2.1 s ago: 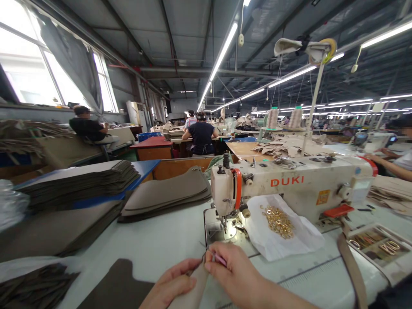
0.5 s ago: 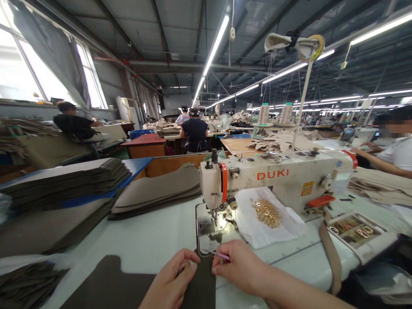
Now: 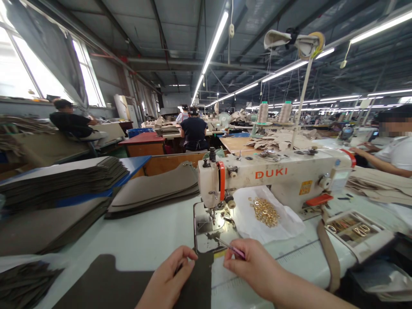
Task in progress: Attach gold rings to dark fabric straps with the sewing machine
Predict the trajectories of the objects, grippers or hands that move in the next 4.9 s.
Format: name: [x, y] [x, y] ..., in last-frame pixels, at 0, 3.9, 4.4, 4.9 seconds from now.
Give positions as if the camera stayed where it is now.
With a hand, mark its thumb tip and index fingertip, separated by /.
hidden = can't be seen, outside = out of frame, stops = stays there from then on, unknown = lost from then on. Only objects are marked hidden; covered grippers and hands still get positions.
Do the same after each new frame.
dark olive fabric panel: [142, 288] [144, 265] [139, 271] [140, 270]
pink-handled thread snips: [232, 249] [343, 217] [349, 219] [370, 226]
long tan webbing strap: [329, 250] [336, 250] stops
left hand: [197, 257]/[195, 264] [194, 239]/[197, 247] [189, 252]/[194, 225] [189, 278]/[195, 229]
right hand: [226, 269]/[227, 270] [332, 236]/[320, 232] [340, 209]/[338, 208] [201, 283]/[195, 273]

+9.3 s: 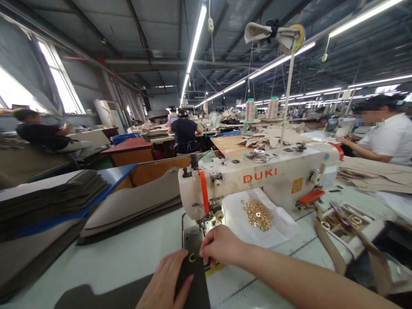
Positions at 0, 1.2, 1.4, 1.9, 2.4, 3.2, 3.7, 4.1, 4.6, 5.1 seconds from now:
dark olive fabric panel: [135, 295] [133, 307] [132, 308] outside [134, 301] [137, 294] [135, 298] [130, 300] [150, 267] [154, 257]
left hand: [186, 274]/[190, 257] [195, 257]/[201, 260] [194, 256]/[200, 260] [195, 258]/[201, 263] [194, 257]/[200, 266] [197, 254]/[203, 263] [196, 255]/[202, 263] [191, 260]/[202, 261] [200, 237]/[207, 240] [203, 229]/[207, 232]
right hand: [203, 258]/[201, 259] [209, 258]/[208, 263] [210, 258]/[206, 263] [215, 277]/[212, 275] [203, 286]/[208, 284] [203, 291]/[208, 290] [205, 279]/[204, 277] [205, 280]/[205, 279] [209, 258]/[211, 255] [209, 250]/[209, 248]

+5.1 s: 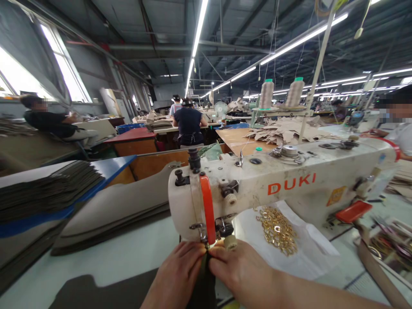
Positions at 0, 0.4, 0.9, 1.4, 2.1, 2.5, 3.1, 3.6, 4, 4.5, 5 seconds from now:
dark olive fabric panel: [134, 294] [130, 297] [123, 305] [133, 293] [128, 298] [128, 300] [126, 305] [123, 305] [126, 298] [123, 297] [127, 289]
left hand: [204, 254]/[210, 254] [202, 252]/[208, 254] [193, 269]/[210, 260] [193, 270]/[208, 260] [196, 266]/[209, 256] [197, 264]/[208, 253] [196, 272]/[209, 260] [195, 272]/[210, 259] [193, 272]/[207, 259] [193, 269]/[207, 258] [197, 268]/[208, 256]
right hand: [213, 277]/[212, 274] [213, 276]/[213, 275] [211, 293]/[212, 290] [211, 292]/[214, 287] [229, 242]/[223, 249] [228, 227]/[233, 241] [228, 227]/[234, 242] [214, 262]/[214, 264] [213, 267]/[212, 262] stops

